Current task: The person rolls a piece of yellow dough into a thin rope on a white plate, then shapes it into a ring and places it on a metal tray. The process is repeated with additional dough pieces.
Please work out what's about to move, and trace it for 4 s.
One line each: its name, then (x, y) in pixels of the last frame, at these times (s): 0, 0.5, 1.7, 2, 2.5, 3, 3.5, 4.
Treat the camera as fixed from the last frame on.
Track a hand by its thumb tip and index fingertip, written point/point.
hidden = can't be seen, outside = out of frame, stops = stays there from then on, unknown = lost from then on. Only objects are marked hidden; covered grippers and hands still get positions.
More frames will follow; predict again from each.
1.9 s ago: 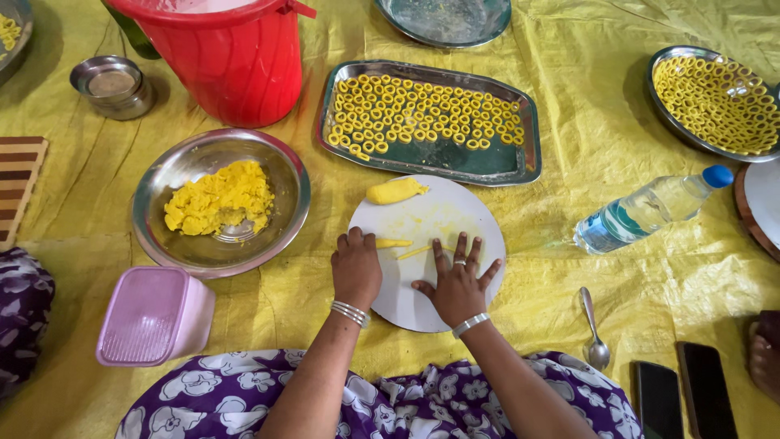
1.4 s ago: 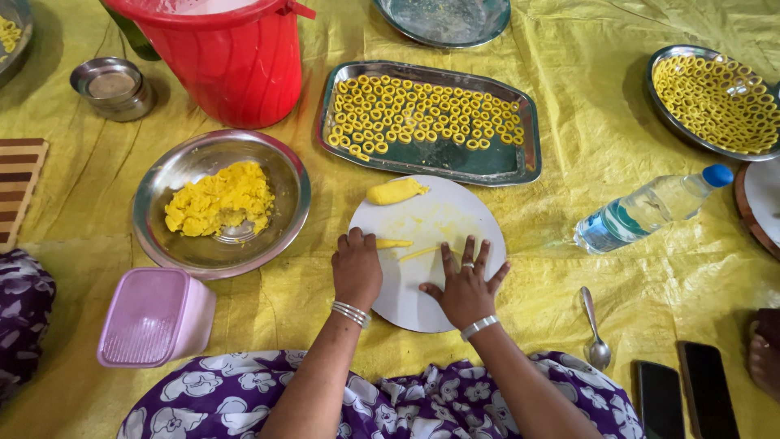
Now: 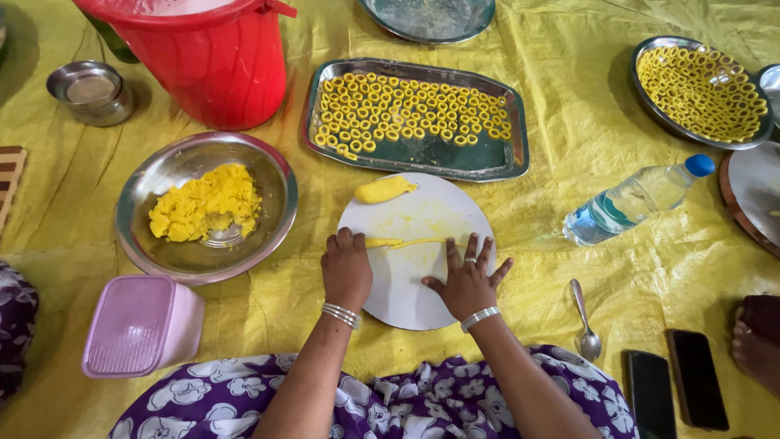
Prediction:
thin yellow dough rope: (422, 241) (424, 239) (428, 245) (427, 247) (424, 246) (431, 267) (413, 259) (414, 260)
left hand: (359, 255)/(358, 240) (359, 255)/(359, 240) (359, 255)/(357, 243) (363, 250)/(364, 219) (436, 293)/(446, 293) (413, 253)/(420, 248) (420, 277)/(423, 270) (413, 265)/(421, 270)
right hand: (423, 280)/(453, 241) (427, 271)/(462, 232) (463, 258)/(468, 248) (465, 256)/(468, 252) (464, 255)/(467, 254) (447, 284)/(449, 277) (451, 273)/(455, 268) (439, 285)/(441, 277)

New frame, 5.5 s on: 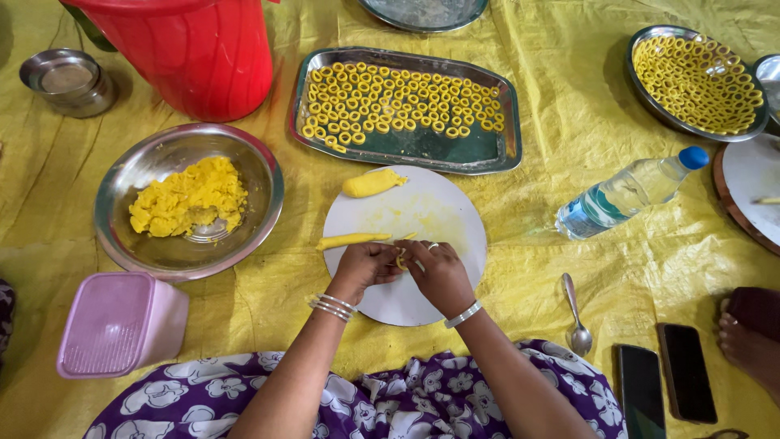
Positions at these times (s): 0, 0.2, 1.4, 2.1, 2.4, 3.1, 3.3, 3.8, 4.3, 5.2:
thin yellow dough rope: (408, 238) (410, 238) (401, 245) hidden hidden hidden hidden hidden hidden (401, 274)
small yellow dough ring: (401, 261) (400, 262) (399, 260) (399, 262) (398, 268) (398, 267) (399, 260) (399, 258) (407, 266) (482, 172)
left hand: (396, 250)/(399, 257) (397, 251)/(400, 257) (393, 249)/(392, 247) (394, 251)/(393, 246) (395, 255)/(391, 245) (393, 255)/(392, 246) (393, 252)/(393, 246) (394, 253)/(391, 239) (406, 268)/(403, 242) (358, 229)/(358, 223)
right hand: (408, 262)/(400, 245) (406, 261)/(404, 251) (419, 256)/(405, 238) (412, 264)/(393, 241) (407, 268)/(396, 254) (408, 261)/(402, 252) (417, 264)/(403, 248) (408, 259)/(403, 249) (408, 269)/(408, 261) (480, 170)/(488, 163)

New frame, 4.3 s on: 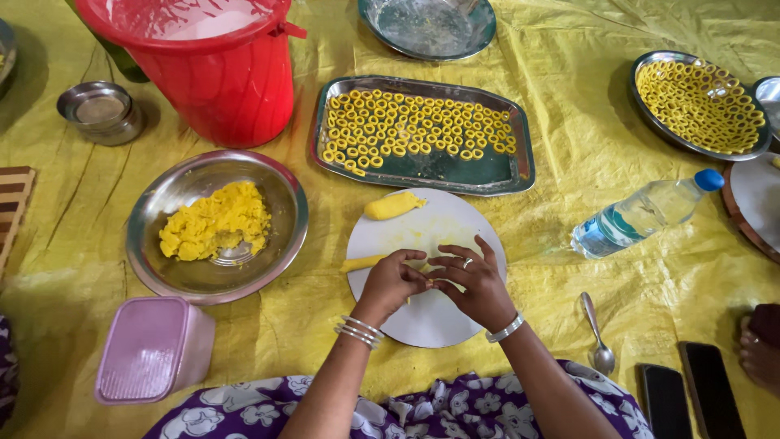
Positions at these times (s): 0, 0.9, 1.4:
small yellow dough ring: (430, 283) (496, 188) (494, 165)
left hand: (429, 285)/(424, 259) (380, 247)/(380, 241) (382, 247)/(384, 242)
right hand: (433, 286)/(432, 278) (494, 186)/(502, 180) (510, 165)/(507, 165)

